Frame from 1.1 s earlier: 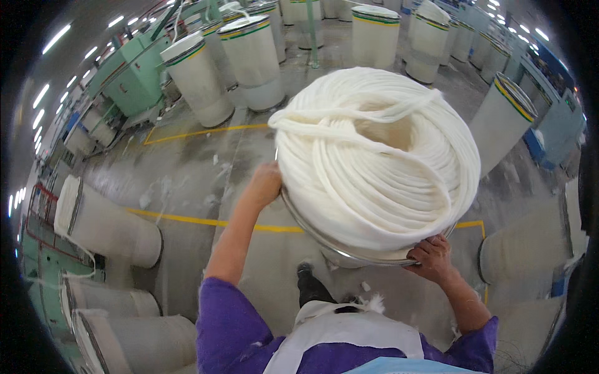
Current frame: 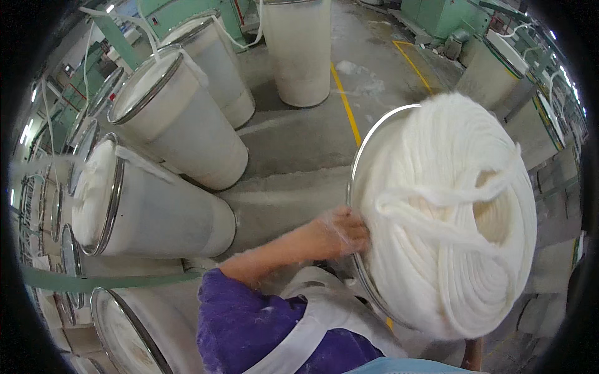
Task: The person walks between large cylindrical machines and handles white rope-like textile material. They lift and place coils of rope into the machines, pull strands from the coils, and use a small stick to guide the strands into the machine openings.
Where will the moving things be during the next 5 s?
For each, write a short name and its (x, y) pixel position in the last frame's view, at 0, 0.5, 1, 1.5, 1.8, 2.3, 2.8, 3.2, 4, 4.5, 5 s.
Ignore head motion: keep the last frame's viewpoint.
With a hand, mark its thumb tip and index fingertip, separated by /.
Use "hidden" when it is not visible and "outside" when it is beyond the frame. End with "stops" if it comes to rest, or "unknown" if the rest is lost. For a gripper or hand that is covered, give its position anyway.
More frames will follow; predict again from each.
large can of coiled white textile rope: (440, 217) (415, 133) (371, 92) (325, 72) (306, 63) (298, 63) (298, 68) (305, 67) (306, 60) (306, 67) (311, 59)
left hand: (355, 254)/(360, 251) (352, 159)/(355, 151) (304, 96)/(307, 87) (251, 48)/(252, 36) (235, 43)/(238, 30) (228, 50)/(228, 38) (234, 49)/(230, 36) (244, 47)/(240, 30) (252, 45)/(247, 28) (264, 45)/(261, 29) (262, 48)/(258, 33)
right hand: (465, 305)/(474, 287) (484, 200)/(485, 182) (442, 134)/(440, 123) (304, 76)/(311, 69) (270, 67)/(272, 55) (271, 57)/(282, 54) (282, 61)/(289, 52) (320, 50)/(330, 46) (335, 46)/(344, 38) (358, 37)/(365, 29) (350, 36)/(362, 33)

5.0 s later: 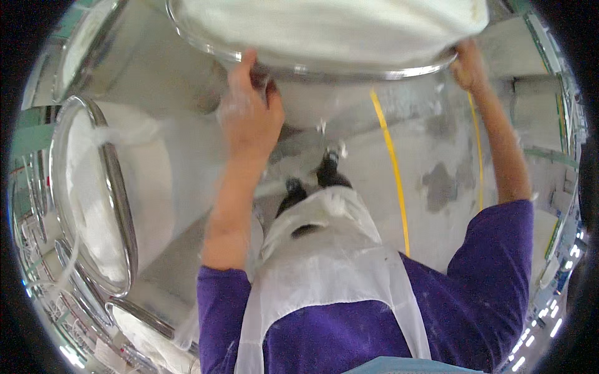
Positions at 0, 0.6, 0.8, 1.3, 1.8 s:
large can of coiled white textile rope: (328, 42) (309, 8) (309, 14) stops
left hand: (266, 89)/(249, 55) (223, 119)/(197, 88) (233, 142)/(220, 117) (247, 238)/(238, 227) (223, 212)/(215, 190)
right hand: (440, 56)/(446, 37) (448, 106)/(453, 85) outside outside (78, 41)/(89, 58)

